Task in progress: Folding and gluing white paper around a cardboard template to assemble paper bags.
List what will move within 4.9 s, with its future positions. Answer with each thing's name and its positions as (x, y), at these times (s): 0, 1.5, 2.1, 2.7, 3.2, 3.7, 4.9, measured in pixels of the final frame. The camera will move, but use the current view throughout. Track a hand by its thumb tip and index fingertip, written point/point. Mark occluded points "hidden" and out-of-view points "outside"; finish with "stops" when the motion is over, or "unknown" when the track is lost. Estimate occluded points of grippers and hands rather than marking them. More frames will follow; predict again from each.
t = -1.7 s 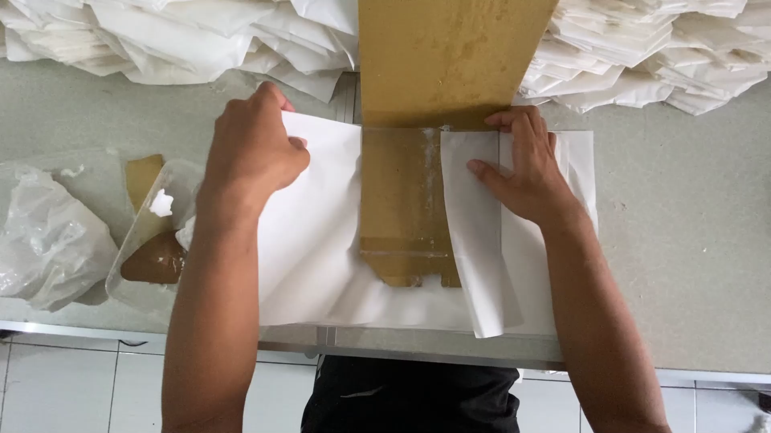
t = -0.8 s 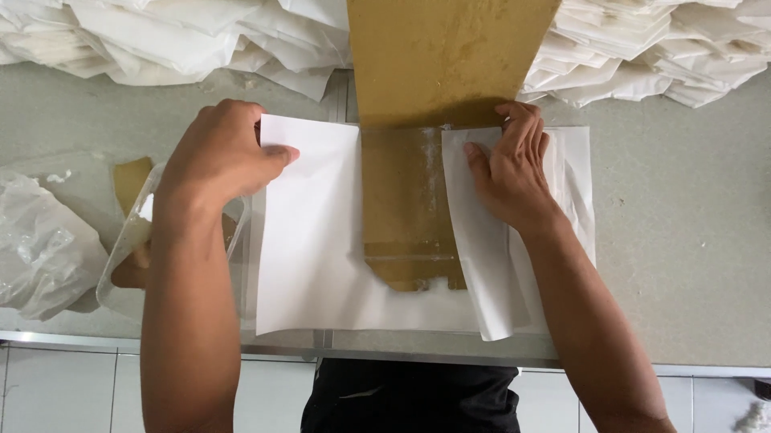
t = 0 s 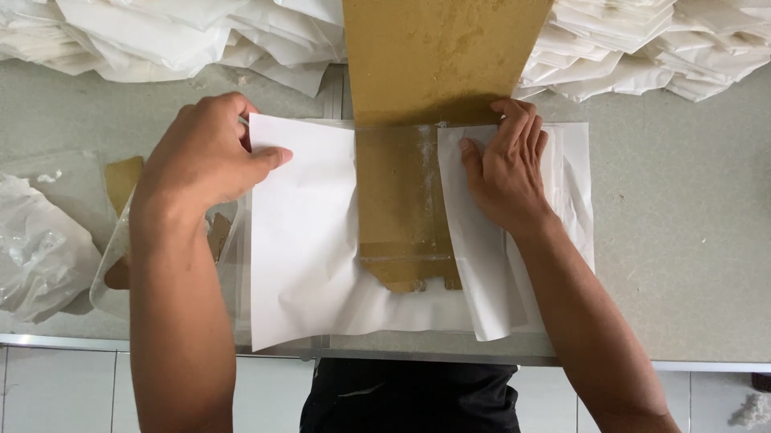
left hand: (285, 154)/(252, 119) (359, 113)/(333, 76) (287, 242)/(236, 173) (295, 205)/(295, 217) (307, 162)/(250, 125) (310, 171)/(271, 122) (350, 162)/(316, 112)

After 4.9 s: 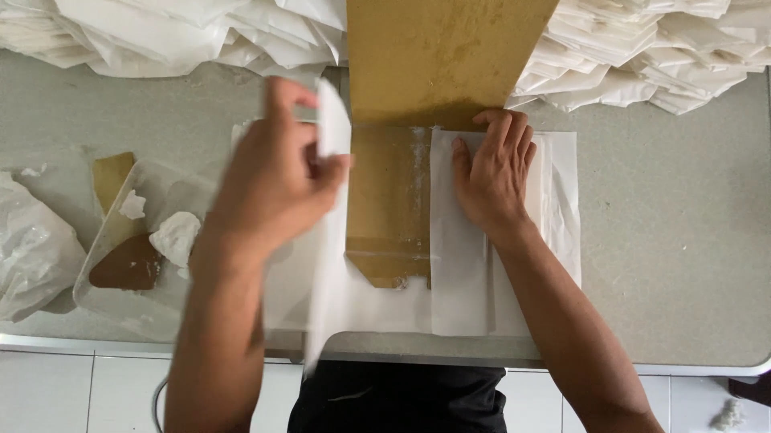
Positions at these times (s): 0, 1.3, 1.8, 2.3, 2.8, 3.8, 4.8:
white paper sheet: (340, 253) (411, 240) (417, 235) (423, 239) stops
left hand: (347, 164)/(315, 112) (424, 172)/(414, 117) (434, 177)/(427, 126) (437, 181)/(441, 137) (415, 217)/(430, 204) (421, 257)/(440, 213) (434, 192)/(442, 154)
right hand: (461, 146)/(479, 124) (458, 237)/(459, 172) (447, 240)/(452, 166) (446, 245)/(453, 167) (446, 245)/(453, 168) (445, 244)/(456, 166) (453, 242)/(456, 164)

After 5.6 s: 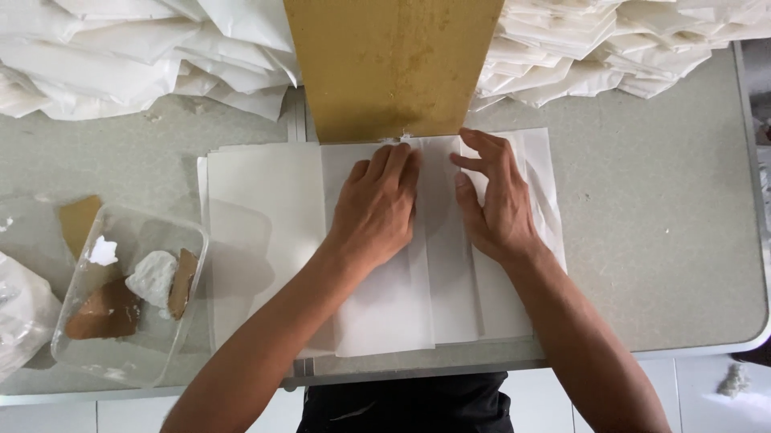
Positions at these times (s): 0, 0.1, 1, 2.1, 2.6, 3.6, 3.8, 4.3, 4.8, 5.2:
left hand: (406, 195)/(413, 163) (405, 202)/(411, 168) (397, 215)/(415, 190) (430, 277)/(422, 238) (413, 269)/(424, 242) (395, 287)/(394, 269) (337, 219)/(330, 191) (352, 207)/(344, 203) (322, 143)/(331, 136) (292, 126)/(309, 138)
right hand: (463, 175)/(465, 137) (460, 174)/(464, 140) (438, 186)/(450, 139) (447, 176)/(446, 148) (446, 179)/(440, 152) (458, 171)/(443, 152) (457, 171)/(442, 149) (448, 170)/(442, 153) (444, 169)/(442, 164) (418, 152)/(424, 169)

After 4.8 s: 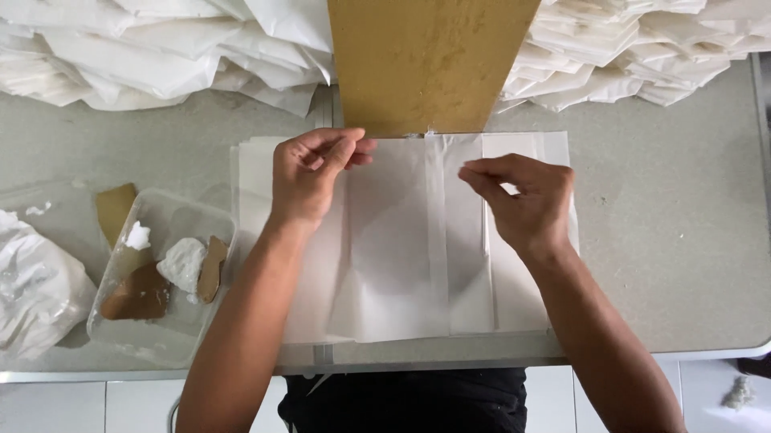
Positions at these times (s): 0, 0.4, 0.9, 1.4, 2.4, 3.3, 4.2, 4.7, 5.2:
white paper sheet: (417, 237) (417, 237) (417, 237) (417, 237) (459, 315) (437, 138) (387, 167) (398, 148) (400, 147)
tan folding cardboard template: (424, 70) (424, 70) (429, 79) (416, 177) (386, 191) (424, 261) (401, 279) (408, 287) (408, 287)
left hand: (355, 141)/(362, 134) (326, 124)/(341, 135) (291, 127)/(305, 85) (350, 137)/(343, 112) (267, 123)/(294, 123) (362, 159)/(358, 169) (325, 116)/(304, 110) (433, 208)/(453, 187) (430, 209)/(463, 184)
right hand: (470, 169)/(469, 164) (446, 151)/(450, 168) (570, 93)/(521, 72) (463, 149)/(480, 115) (436, 132)/(432, 113) (338, 330)/(357, 295) (315, 366)/(304, 339) (460, 185)/(452, 179) (492, 193)/(472, 184)

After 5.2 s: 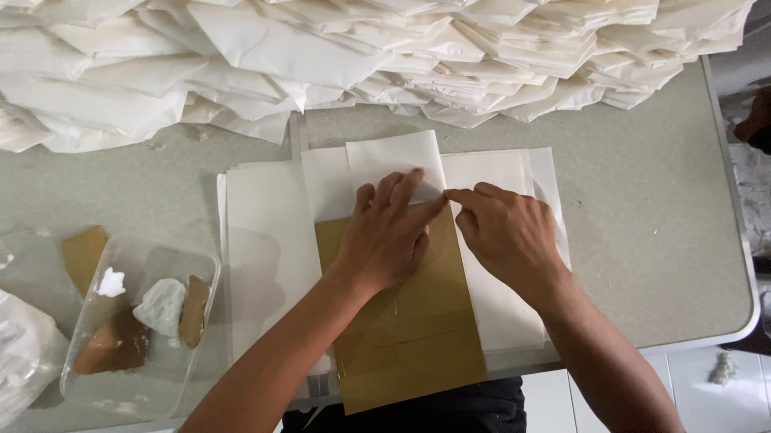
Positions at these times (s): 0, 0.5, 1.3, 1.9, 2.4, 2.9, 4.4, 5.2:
white paper sheet: (379, 168) (383, 163) (380, 165) (379, 172) (369, 181) (388, 181) (388, 177) (382, 175)
left hand: (415, 227)/(445, 200) (418, 229)/(446, 200) (423, 230)/(443, 201) (431, 240)/(435, 207) (431, 247)/(435, 205) (428, 145)/(421, 121) (434, 165)/(443, 146) (377, 223)/(371, 210)
right hand: (474, 208)/(454, 199) (464, 189)/(443, 165) (427, 139)/(421, 134) (427, 134)/(440, 147) (436, 114)/(438, 128) (447, 216)/(460, 190) (442, 239)/(450, 207) (449, 181)/(445, 147)

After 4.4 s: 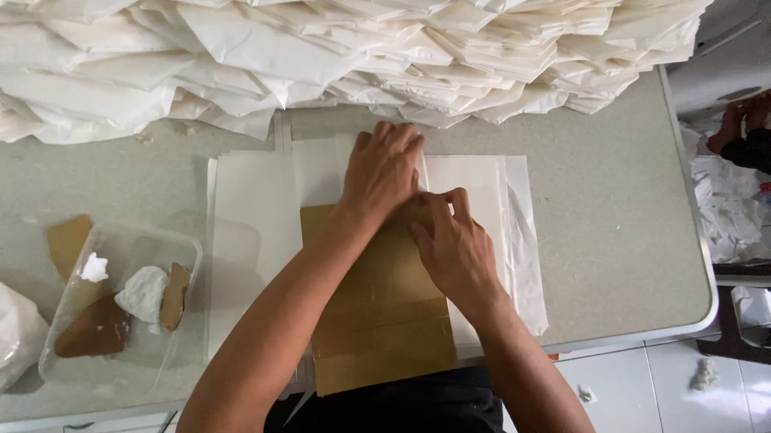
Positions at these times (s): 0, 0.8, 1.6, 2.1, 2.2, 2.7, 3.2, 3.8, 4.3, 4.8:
white paper sheet: (367, 174) (361, 170) (340, 174) (367, 171) stops
brown cardboard glue spreader: (173, 296) (173, 296) (173, 296) (173, 296) (168, 298) (140, 289) (159, 243) (420, 140) (415, 173) (447, 148)
left hand: (411, 163)/(420, 146) (355, 216)/(349, 203) (329, 218)/(322, 208) (343, 192)/(330, 177) (340, 182)/(326, 171) (337, 183)/(323, 173) (336, 185)/(318, 170) (344, 184)/(336, 175) (365, 188)/(357, 185) (363, 193)/(363, 198)
right hand: (416, 231)/(424, 201) (423, 175)/(420, 145) (326, 156)/(296, 150) (181, 314)/(163, 296) (175, 315)/(173, 311) (128, 290)/(117, 291) (159, 234)/(146, 233) (424, 145)/(420, 143) (420, 179)/(409, 168) (446, 157)/(442, 145)

